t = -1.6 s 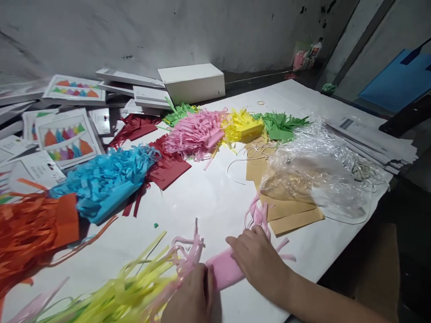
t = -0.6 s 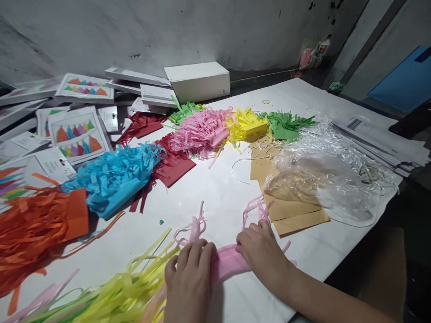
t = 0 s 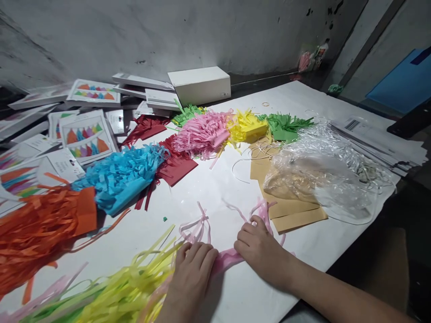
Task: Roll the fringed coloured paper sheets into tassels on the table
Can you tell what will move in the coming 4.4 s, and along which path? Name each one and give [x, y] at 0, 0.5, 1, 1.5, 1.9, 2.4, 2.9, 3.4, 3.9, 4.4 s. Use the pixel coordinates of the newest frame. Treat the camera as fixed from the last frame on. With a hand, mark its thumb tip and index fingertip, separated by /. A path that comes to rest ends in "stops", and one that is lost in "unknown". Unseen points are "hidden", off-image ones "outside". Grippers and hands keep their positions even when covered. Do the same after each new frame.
left hand: [206, 260]/[217, 258] [215, 271]/[225, 271] [218, 268]/[223, 267] [210, 271]/[219, 266] [206, 273]/[218, 269] [209, 262]/[218, 264] [211, 263]/[224, 262] [209, 262]/[223, 262] [217, 269]/[225, 270] [218, 260]/[227, 264]
right hand: [242, 243]/[242, 254] [247, 259]/[244, 259] [249, 254]/[245, 259] [255, 248]/[249, 255] [254, 249]/[250, 259] [250, 245]/[245, 250] [238, 253]/[243, 252] [240, 247]/[242, 255] [240, 263]/[247, 261] [238, 249]/[238, 256]

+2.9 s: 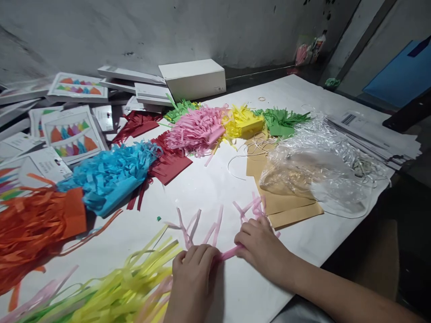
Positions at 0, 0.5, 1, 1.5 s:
right hand: [235, 251]/[239, 250] [237, 245]/[239, 253] [237, 261]/[243, 259] [235, 247]/[235, 254]

